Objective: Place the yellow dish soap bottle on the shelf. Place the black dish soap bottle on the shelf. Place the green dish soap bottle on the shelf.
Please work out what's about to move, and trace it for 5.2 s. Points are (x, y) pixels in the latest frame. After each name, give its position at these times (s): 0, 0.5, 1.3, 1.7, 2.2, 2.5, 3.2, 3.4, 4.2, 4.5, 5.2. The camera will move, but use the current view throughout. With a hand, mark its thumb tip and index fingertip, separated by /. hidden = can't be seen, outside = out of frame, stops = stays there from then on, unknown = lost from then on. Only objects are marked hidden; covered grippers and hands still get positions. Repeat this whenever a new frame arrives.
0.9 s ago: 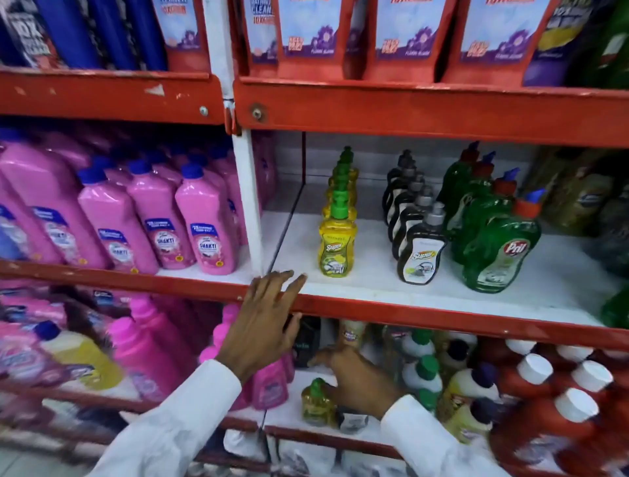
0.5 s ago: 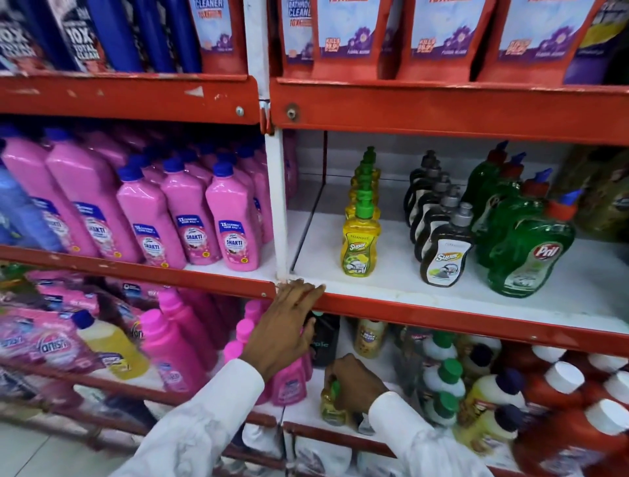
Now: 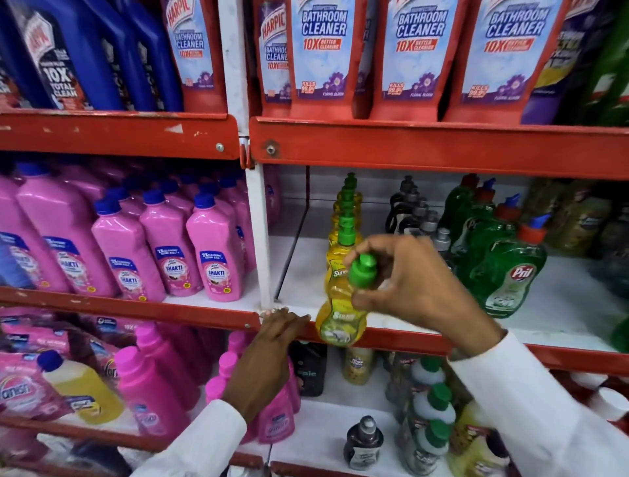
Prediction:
yellow dish soap bottle: (344, 307) (344, 287) stops
black dish soap bottle: (363, 445) (363, 445) (363, 445) (371, 430) (466, 304) (432, 294) (420, 292) stops
green Pril dish soap bottle: (621, 334) (621, 334) (621, 334) (621, 334) (621, 334) (621, 334) (621, 334) (621, 334) (581, 294) (535, 293) (519, 294)
left hand: (273, 352)/(305, 316) (291, 357)/(307, 313) (331, 363)/(327, 319) (334, 366)/(326, 320) (371, 363)/(363, 334) (382, 371)/(375, 331) (466, 387)/(471, 338) (494, 385)/(499, 333) (460, 378)/(473, 332) (449, 373)/(467, 324) (494, 330)/(478, 302)
right hand: (356, 306)/(348, 273) (339, 277)/(334, 250) (359, 435)/(366, 407) (362, 423)/(372, 417) (457, 270)/(467, 252) (426, 265)/(434, 255) (524, 323)/(590, 302) (598, 321)/outside (534, 293)/(595, 278) (496, 291)/(553, 284) (545, 328)/(536, 306)

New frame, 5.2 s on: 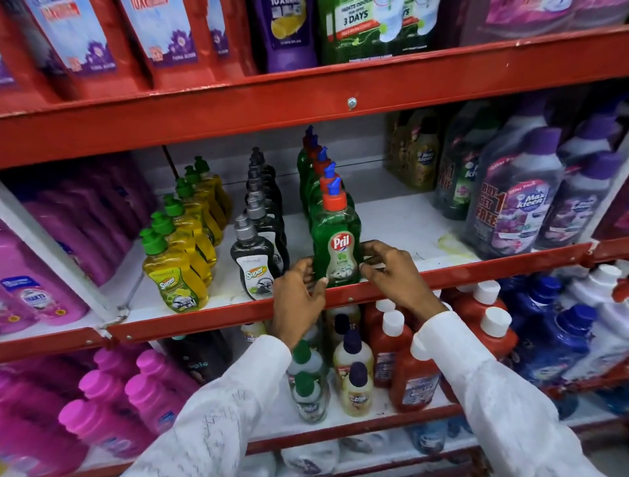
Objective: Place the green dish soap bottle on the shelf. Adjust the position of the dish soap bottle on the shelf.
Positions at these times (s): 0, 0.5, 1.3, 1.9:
black dish soap bottle: (255, 263) (255, 263) (271, 261) (250, 260)
left hand: (324, 279)/(311, 257) (327, 278)/(316, 253) (262, 286)/(254, 270) (124, 290)/(113, 284)
right hand: (363, 266)/(357, 248) (366, 263)/(375, 236) (283, 285)/(285, 266) (216, 300)/(209, 280)

